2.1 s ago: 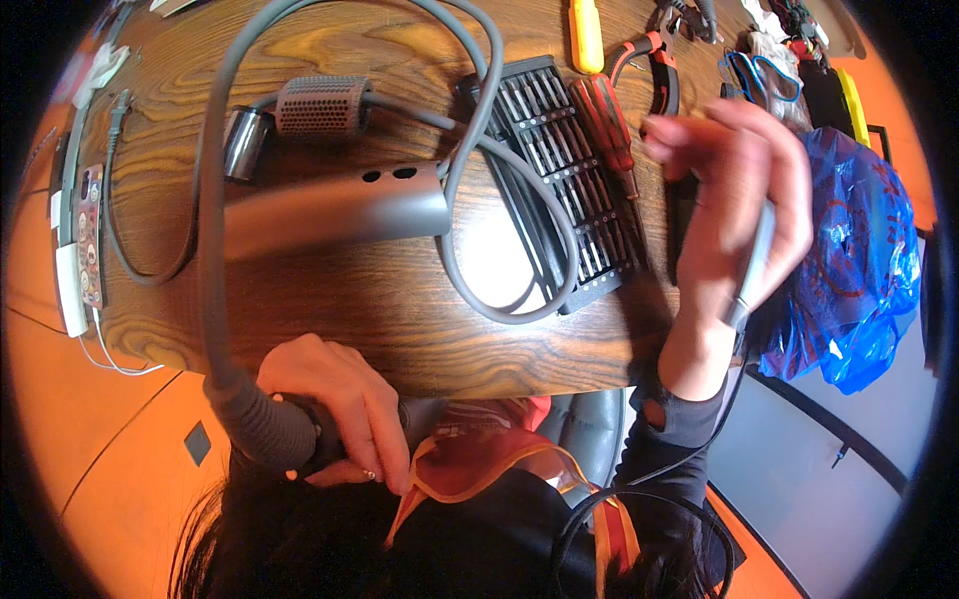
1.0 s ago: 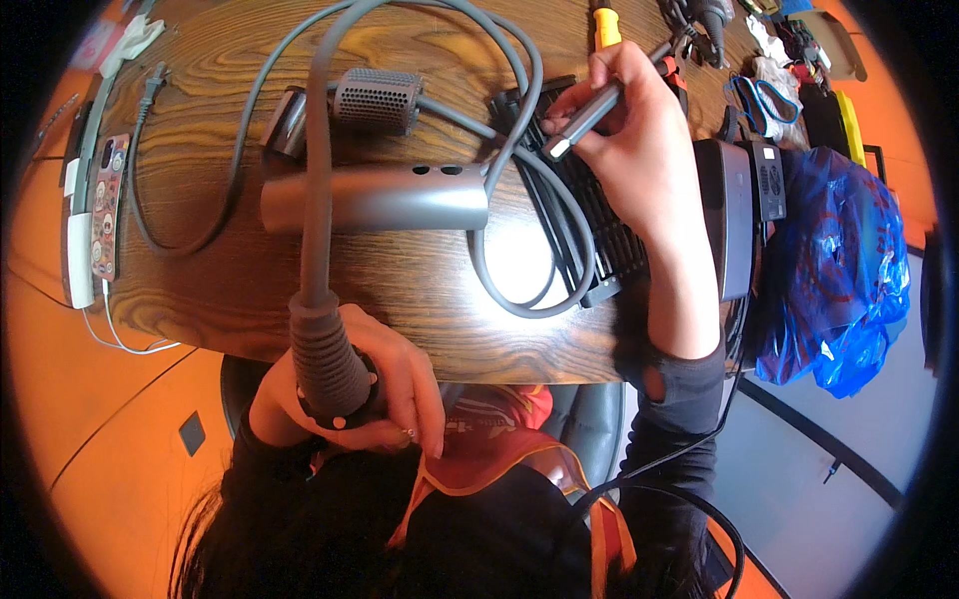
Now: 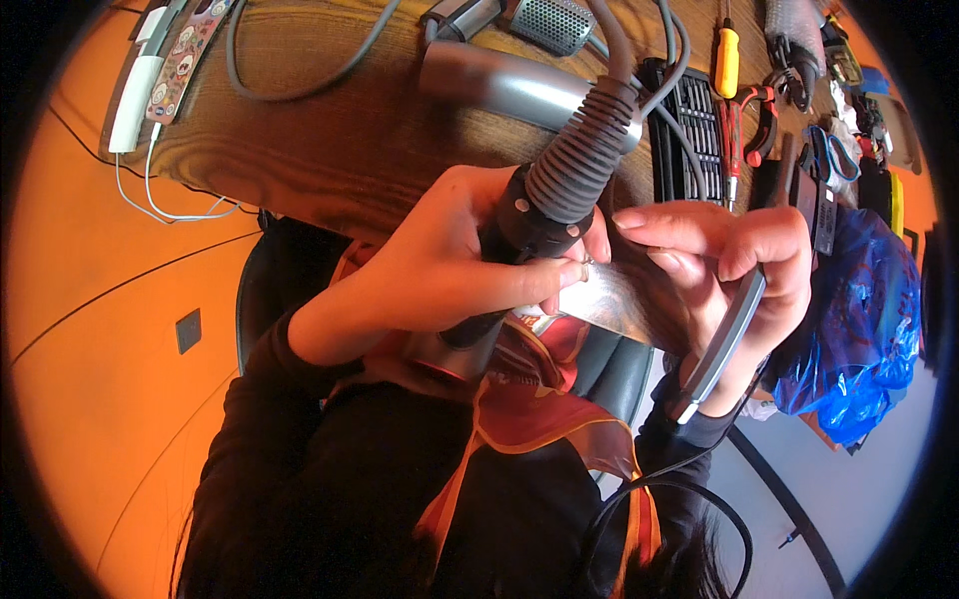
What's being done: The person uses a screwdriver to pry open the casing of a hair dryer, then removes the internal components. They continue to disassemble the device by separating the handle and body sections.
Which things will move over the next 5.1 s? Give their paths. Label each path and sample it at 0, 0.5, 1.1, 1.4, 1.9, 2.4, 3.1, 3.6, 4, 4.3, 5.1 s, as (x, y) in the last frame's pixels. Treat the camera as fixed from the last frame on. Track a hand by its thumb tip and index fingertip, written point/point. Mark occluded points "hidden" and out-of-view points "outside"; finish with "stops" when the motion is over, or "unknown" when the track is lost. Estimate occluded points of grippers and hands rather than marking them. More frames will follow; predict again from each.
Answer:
dark grey precision screwdriver: (752, 285) (745, 309) (739, 315) (736, 308) (724, 267) (720, 275) (745, 290) (745, 286) (731, 223) (715, 202) (709, 199)
small metal screw: (633, 250) (628, 259) (596, 277) (604, 279) (596, 272) (608, 244) (590, 269) (589, 270) (588, 266) (587, 264) (584, 258)
left hand: (567, 280)/(579, 242) (562, 284)/(564, 264) (573, 301)/(579, 273) (576, 305)/(589, 277) (577, 296)/(585, 271) (566, 286)/(578, 254) (548, 296)/(559, 273) (559, 297)/(572, 270) (560, 300)/(572, 272) (565, 293)/(572, 266) (573, 282)/(580, 263)
right hand: (655, 245)/(731, 247) (658, 265)/(732, 282) (637, 291)/(705, 302) (643, 297)/(708, 305) (615, 280)/(713, 232) (636, 244)/(707, 236) (791, 272)/(741, 258) (687, 258)/(709, 261) (655, 230)/(680, 217) (653, 239)/(669, 194) (707, 187)/(688, 166)

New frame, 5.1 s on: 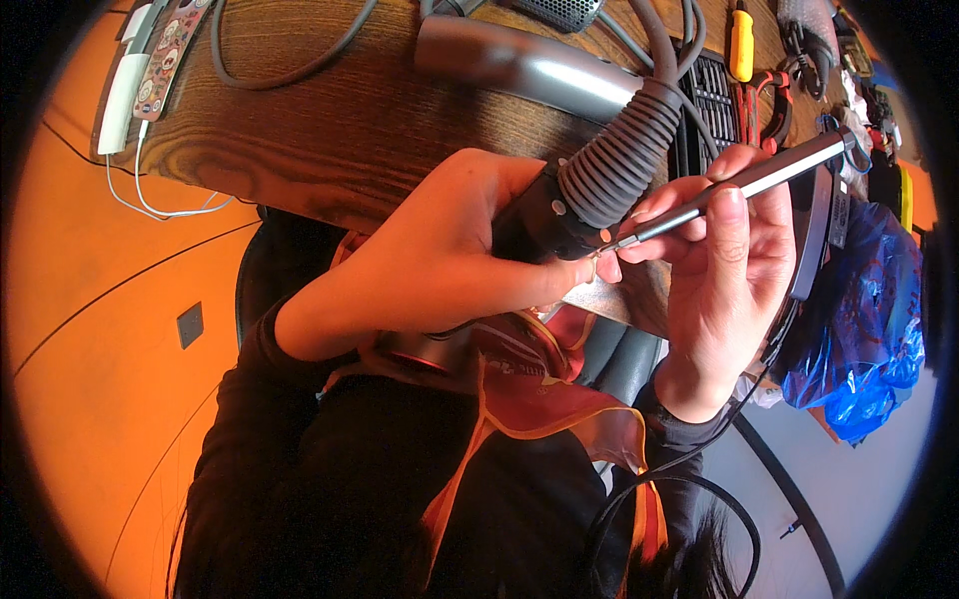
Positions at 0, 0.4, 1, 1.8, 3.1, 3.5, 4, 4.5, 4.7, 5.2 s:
grey and magenta hair dryer: (491, 288) (490, 288) (486, 286) (496, 240) (517, 247) (521, 249) (515, 255) (519, 255) (515, 258) (512, 262)
dark grey precision screwdriver: (734, 189) (731, 168) (728, 184) (775, 149) (733, 309) (739, 293) (690, 316) (650, 301) (763, 242) (770, 197)
small metal screw: (599, 250) (608, 252) (607, 249) (671, 157) hidden hidden hidden hidden hidden hidden
left hand: (588, 277)/(595, 254) (598, 278)/(611, 239) (596, 277)/(592, 249) (582, 135)/(578, 153) (614, 160)/(623, 156) (613, 154)/(619, 150) (614, 160)/(622, 167) (616, 166)/(608, 154) (619, 156)/(627, 156) (614, 152)/(612, 171)
right hand: (733, 176)/(712, 152) (723, 159)/(699, 131) (743, 167)/(712, 141) (816, 161)/(779, 122) (611, 208)/(702, 179) (595, 174)/(676, 156) (562, 186)/(643, 175) (557, 156)/(598, 161) (608, 135)/(650, 120) (638, 131)/(692, 109)

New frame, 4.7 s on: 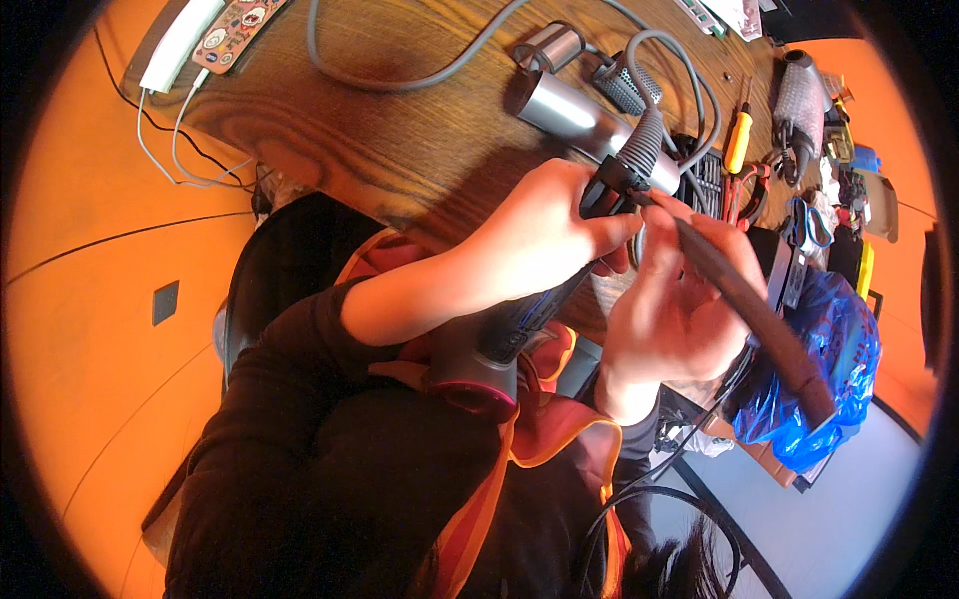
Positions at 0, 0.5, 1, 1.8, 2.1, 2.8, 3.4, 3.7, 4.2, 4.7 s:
grey and magenta hair dryer: (545, 288) (537, 291) (541, 295) (545, 298) (543, 298) (537, 298) stops
dark grey precision screwdriver: (737, 291) (744, 264) (761, 237) (746, 273) (744, 264) (739, 276) (748, 267) (750, 252) (751, 268) (743, 247)
left hand: (641, 222)/(643, 222) (635, 218)/(628, 231) (651, 214)/(629, 169) (632, 201)/(629, 160) (632, 198)/(627, 160) (633, 200)/(635, 158) (629, 207)/(631, 158) (628, 200)/(626, 152) (620, 202)/(623, 151) (626, 196)/(614, 152)
right hand: (649, 211)/(680, 207) (668, 212)/(705, 203) (691, 201)/(869, 310) (740, 265)/(869, 319) (748, 252)/(867, 296) (705, 232)/(824, 301) (727, 231)/(870, 299) (722, 232)/(872, 291) (724, 242)/(864, 333) (717, 216)/(866, 319)

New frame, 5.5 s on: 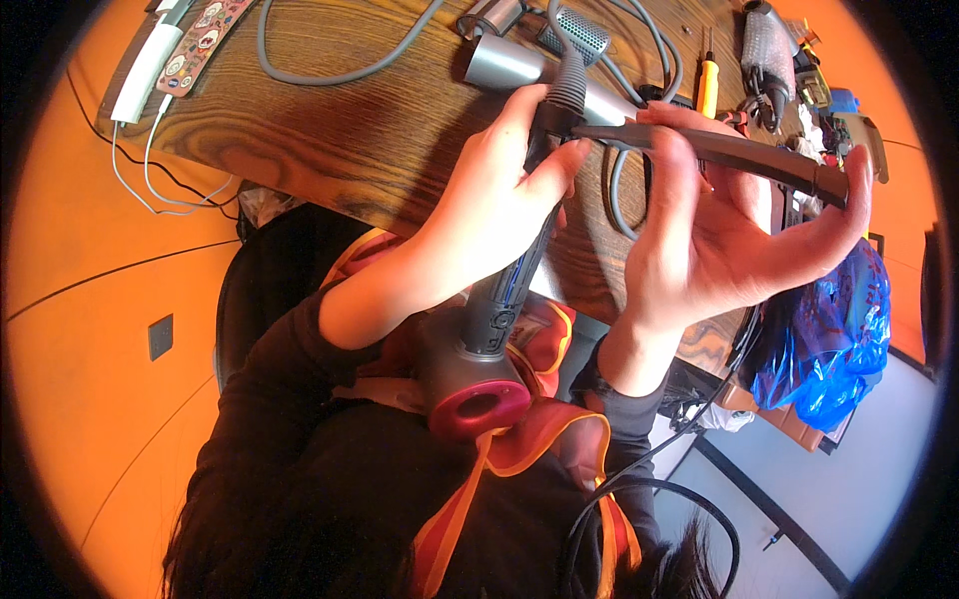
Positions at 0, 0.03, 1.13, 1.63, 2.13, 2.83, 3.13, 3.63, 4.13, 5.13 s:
dark grey precision screwdriver: (716, 150) (716, 147) (705, 142) (685, 135) (689, 140) (689, 132) (687, 136) (632, 174) (702, 136) (701, 177)
left hand: (586, 148)/(570, 107) (584, 148)/(571, 106) (579, 138)/(560, 90) (569, 139)/(584, 110) (558, 138)/(575, 111) (573, 141)/(587, 121) (575, 143)/(586, 123) (568, 150)/(586, 131) (554, 147)/(549, 77) (561, 151)/(511, 81)
right hand: (636, 126)/(878, 176) (639, 126)/(876, 170) (624, 122)/(778, 84) (609, 147)/(641, 86) (613, 139)/(675, 73) (631, 133)/(690, 67) (658, 136)/(726, 83) (655, 134)/(723, 55) (632, 117)/(753, 88) (632, 146)/(668, 137)

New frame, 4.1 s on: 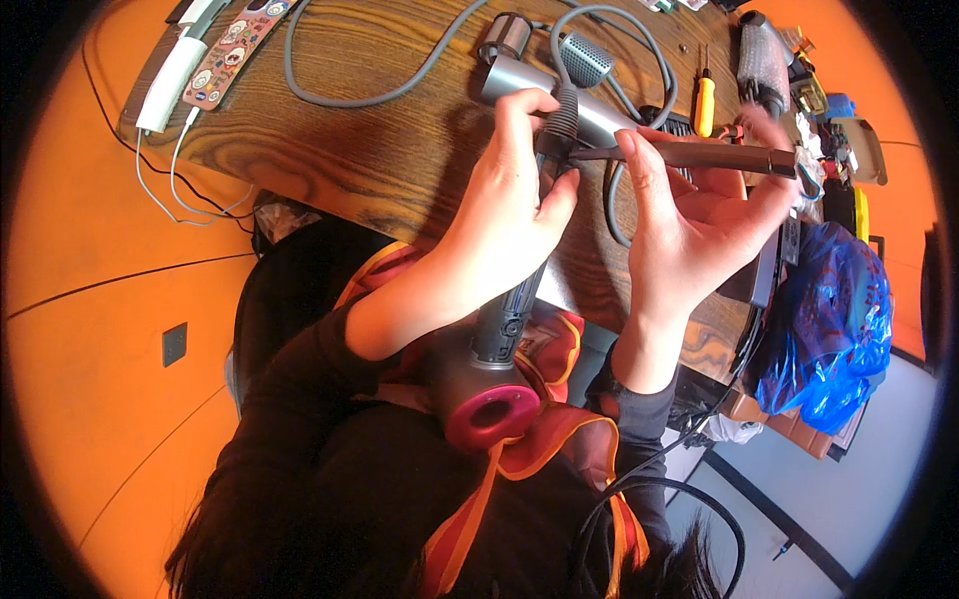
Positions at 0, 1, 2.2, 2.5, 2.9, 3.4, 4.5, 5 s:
grey and magenta hair dryer: (515, 286) (511, 285) (511, 267) (509, 269) (509, 270) (511, 271) (514, 267) (513, 261)
dark grey precision screwdriver: (689, 154) (688, 192) (679, 271) (658, 253) (679, 232) (695, 148) (723, 190) (726, 205)
left hand: (558, 169)/(553, 104) (565, 172)/(518, 109) (568, 208)/(559, 172) (571, 208)/(562, 170) (567, 208)/(564, 169) (572, 207)/(569, 160) (559, 259)/(565, 159) (565, 251)/(561, 152)
right hand: (626, 140)/(735, 106) (626, 167)/(657, 157) (628, 249)/(651, 214) (590, 231)/(634, 217) (609, 197)/(640, 191) (612, 145)/(652, 108) (706, 169)/(732, 156) (701, 178)/(739, 169)

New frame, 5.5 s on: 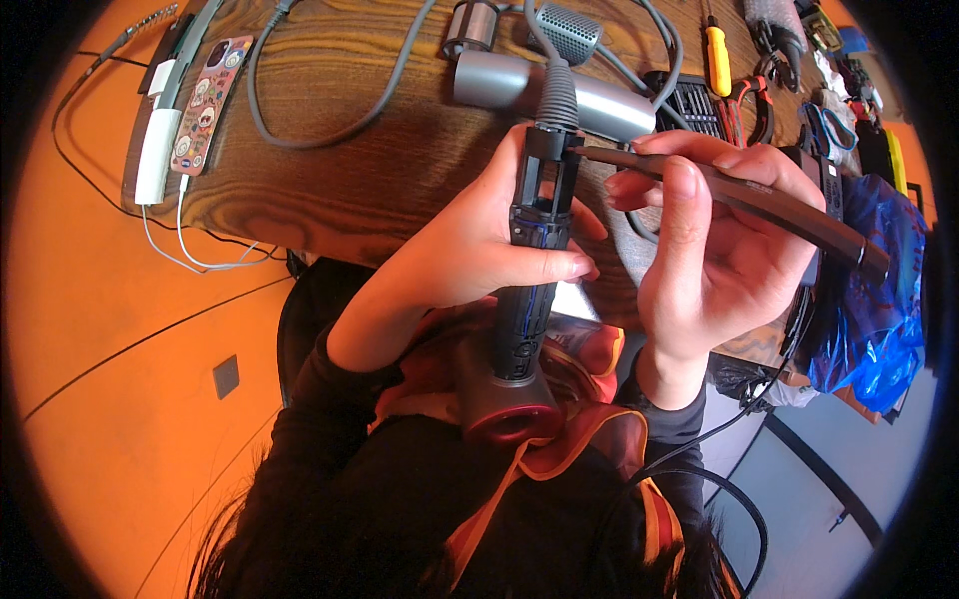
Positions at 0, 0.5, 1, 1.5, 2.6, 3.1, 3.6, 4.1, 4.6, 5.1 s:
dark grey precision screwdriver: (742, 193) (696, 434) (295, 587) (733, 244) (720, 163) (694, 147) (670, 137) (660, 151) (672, 120) (655, 112)
left hand: (586, 265)/(571, 145) (588, 268)/(568, 139) (572, 269)/(570, 144) (583, 267)/(553, 124) (577, 249)/(554, 117) (554, 162)/(562, 128) (551, 156)/(563, 130) (554, 158)/(572, 131) (536, 184)/(470, 78) (551, 195)/(481, 97)
right hand: (686, 163)/(744, 144) (651, 241)/(706, 219) (669, 258)/(713, 242) (689, 216)/(709, 200) (607, 139)/(639, 133) (570, 130)/(619, 120) (634, 166)/(651, 115) (622, 171)/(653, 93) (641, 124)/(743, 14) unknown

